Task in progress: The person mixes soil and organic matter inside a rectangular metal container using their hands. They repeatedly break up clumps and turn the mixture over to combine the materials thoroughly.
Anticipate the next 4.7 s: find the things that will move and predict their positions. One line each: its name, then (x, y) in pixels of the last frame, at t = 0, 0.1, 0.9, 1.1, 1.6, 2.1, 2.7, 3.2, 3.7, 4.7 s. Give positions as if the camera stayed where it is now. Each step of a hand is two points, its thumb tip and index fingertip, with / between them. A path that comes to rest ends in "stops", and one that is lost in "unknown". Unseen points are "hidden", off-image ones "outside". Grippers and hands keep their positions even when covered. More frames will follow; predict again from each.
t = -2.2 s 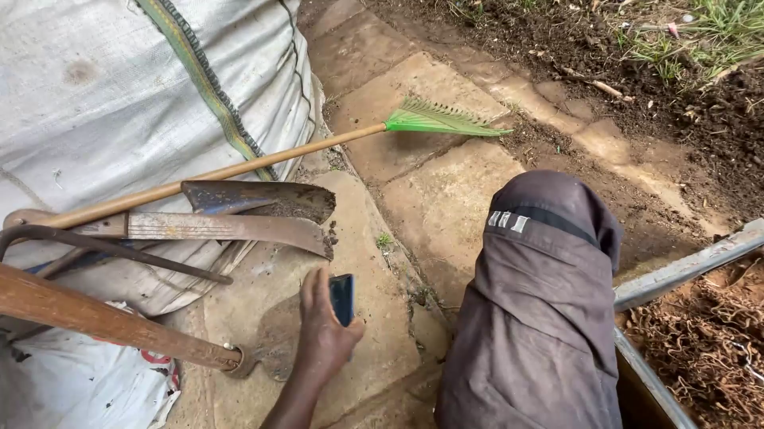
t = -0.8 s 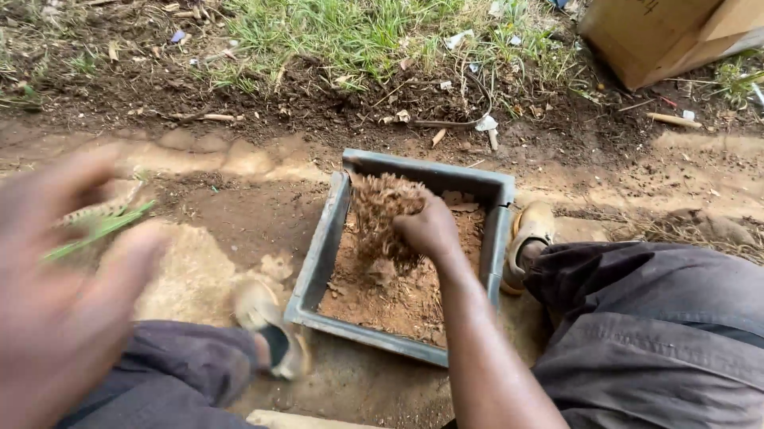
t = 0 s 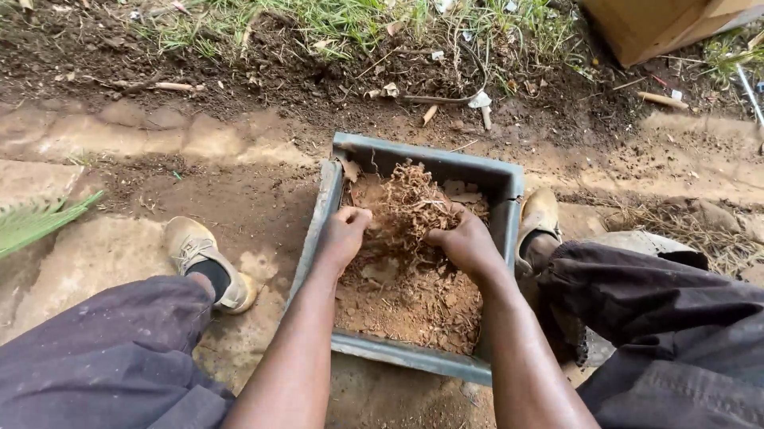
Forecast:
tangled clump of dry roots: (407, 212) (414, 217) (409, 208) (411, 222) (407, 219) (392, 223) (401, 225) (429, 183) (438, 194) (494, 119)
left hand: (381, 216)/(373, 213) (382, 247)/(373, 217) (363, 208)/(364, 198) (358, 241)/(359, 222) (368, 219)/(368, 219) (348, 231)/(343, 215) (364, 242)/(358, 201) (347, 218)/(340, 210) (335, 227)/(346, 210) (379, 187)/(386, 158)
right hand: (421, 238)/(436, 212) (420, 245)/(437, 219) (404, 229)/(431, 208) (413, 244)/(436, 215) (397, 237)/(416, 210) (409, 230)/(420, 209) (414, 228)/(420, 209) (406, 216)/(424, 196) (422, 202)/(450, 177) (487, 115)/(492, 85)

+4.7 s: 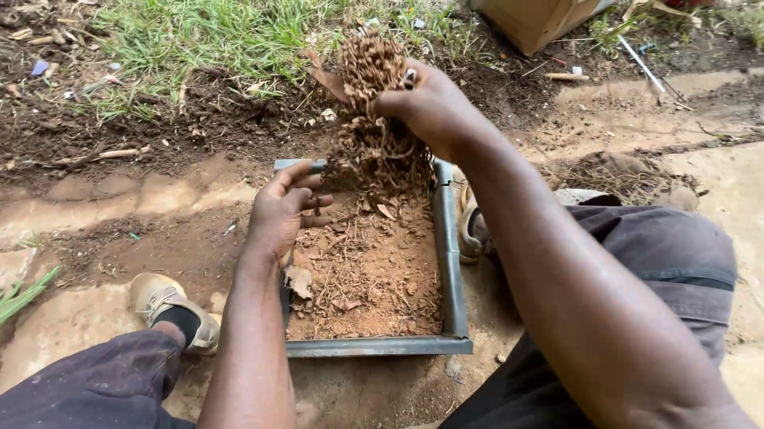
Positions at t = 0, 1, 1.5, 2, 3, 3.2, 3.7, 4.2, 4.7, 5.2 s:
tangled clump of dry roots: (376, 113) (515, 65) (386, 147) (429, 148) (492, 149) (486, 195) (439, 223) stops
gray rectangular soil container: (364, 260) (364, 260) (364, 260) (364, 260) (364, 260) (346, 253) (331, 282) (326, 269) stops
bunch of dry leaves and twigs: hidden hidden hidden hidden (371, 195) (371, 195) (371, 195) (371, 195) (306, 253) (290, 260)
left hand: (310, 192)/(313, 167) (360, 288)/(360, 267) (385, 162)/(389, 152) (573, 105)/(572, 98) (300, 230)/(269, 204) (276, 251)/(249, 253) (241, 292)/(224, 270) (310, 313)/(313, 305) (281, 270)/(290, 263) (285, 266)/(284, 259)
right hand: (371, 111)/(372, 87) (502, 30)/(527, 26) (383, 160)/(392, 137) (460, 98)/(461, 100) (477, 138)/(488, 132) (478, 181)/(497, 179) (473, 197)/(481, 198) (316, 244)/(323, 222) (323, 260)/(328, 260) (308, 277)/(303, 270)

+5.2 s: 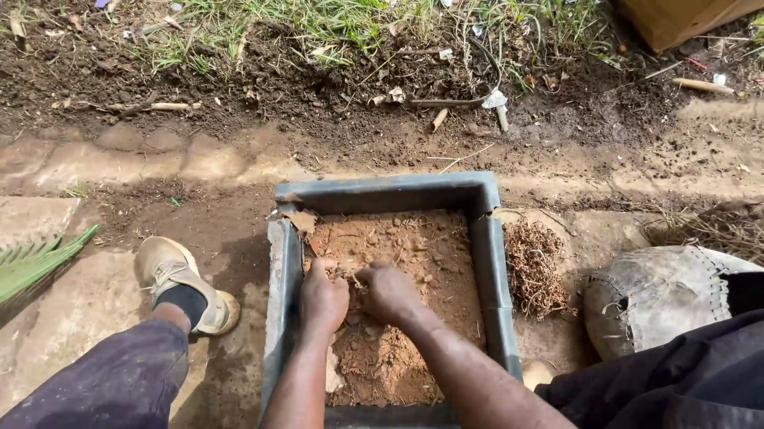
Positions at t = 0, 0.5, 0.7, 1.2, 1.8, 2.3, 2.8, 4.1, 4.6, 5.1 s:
bunch of dry leaves and twigs: (347, 276) (350, 275) (355, 296) (361, 289) (402, 305) (372, 296) (382, 319) (330, 326) (350, 319) (398, 281)
left hand: (343, 285)/(341, 273) (331, 274)/(335, 250) (330, 290)/(340, 267) (351, 310)/(345, 293) (340, 309)/(347, 301) (333, 315)/(338, 292) (362, 339)/(364, 325) (331, 313)/(327, 280) (348, 300)/(336, 258) (353, 259)/(373, 246)
right hand: (363, 295)/(357, 283) (383, 281)/(379, 284) (391, 296)/(388, 293) (375, 307)/(370, 288) (400, 312)/(411, 294) (388, 313)/(390, 304) (398, 329)/(401, 322) (393, 323)/(398, 321) (356, 301)/(356, 279) (390, 307)/(398, 276)

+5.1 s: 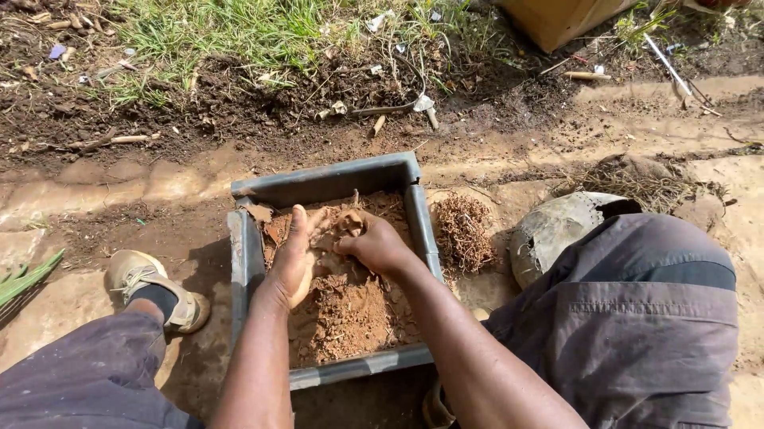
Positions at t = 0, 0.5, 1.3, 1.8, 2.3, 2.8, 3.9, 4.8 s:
bunch of dry leaves and twigs: (339, 229) (489, 211) (475, 226) stops
reddish-brown dry leaf: hidden hidden hidden (292, 208) (292, 208) (319, 272) (331, 299) (331, 299)
left hand: (295, 203)/(320, 210) (325, 235)/(321, 234) (345, 292)/(349, 288) (309, 249)/(299, 233) (287, 255)/(294, 236) (315, 274)/(322, 268) (313, 266)/(328, 243) (311, 290)/(320, 276)
right hand: (336, 251)/(342, 230) (474, 203)/(488, 199) (384, 241)/(390, 231) (358, 229)/(359, 220) (348, 194)/(352, 173) (332, 265)/(326, 264) (380, 188)/(394, 130) (375, 285)/(364, 274)

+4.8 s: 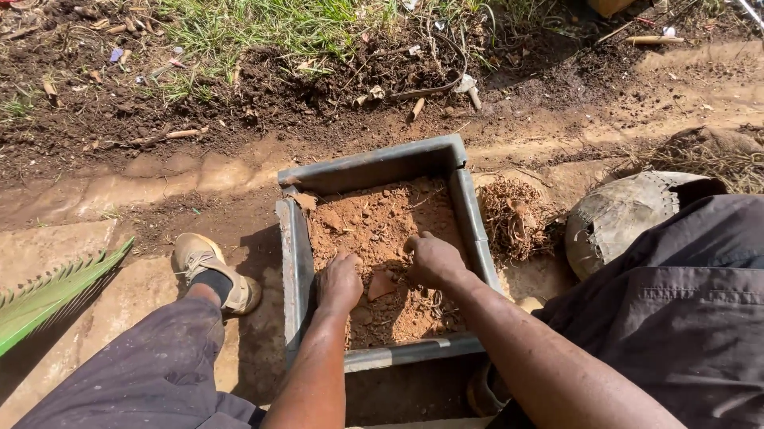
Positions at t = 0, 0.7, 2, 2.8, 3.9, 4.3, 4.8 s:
left hand: (352, 278)/(362, 265) (369, 291)/(356, 290) (354, 285)/(362, 274) (350, 263)/(358, 251) (380, 253)/(378, 248) (344, 273)/(337, 251) (349, 273)/(347, 263)
right hand: (417, 274)/(405, 263) (399, 320)/(400, 308) (388, 298)/(394, 284) (381, 256)/(381, 252) (515, 107)/(533, 96) (405, 217)/(427, 197) (396, 205)/(412, 197)

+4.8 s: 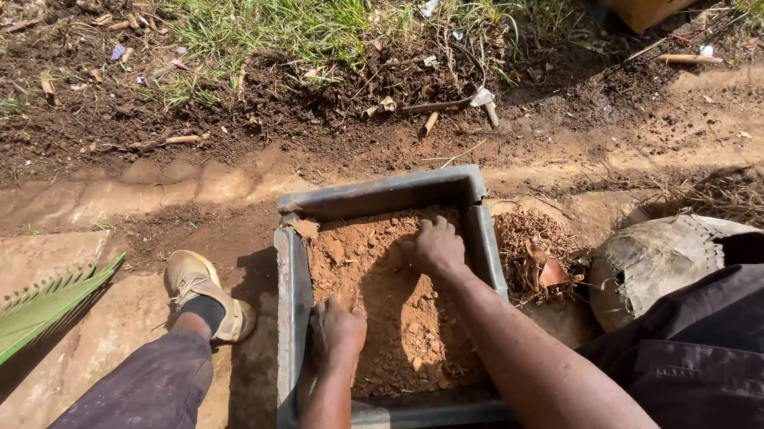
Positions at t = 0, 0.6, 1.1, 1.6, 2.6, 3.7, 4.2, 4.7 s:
left hand: (353, 313)/(351, 300) (365, 334)/(366, 314) (370, 323)/(380, 307) (379, 300)/(383, 296) (330, 276)/(329, 267) (341, 262)/(333, 254) (344, 272)/(337, 256) (354, 278)/(350, 264)
right hand: (407, 241)/(424, 230) (386, 287)/(377, 284) (410, 265)/(408, 242) (398, 242)/(408, 230) (369, 285)/(353, 270) (381, 293)/(374, 278) (401, 325)/(411, 321) (411, 345)/(436, 344)

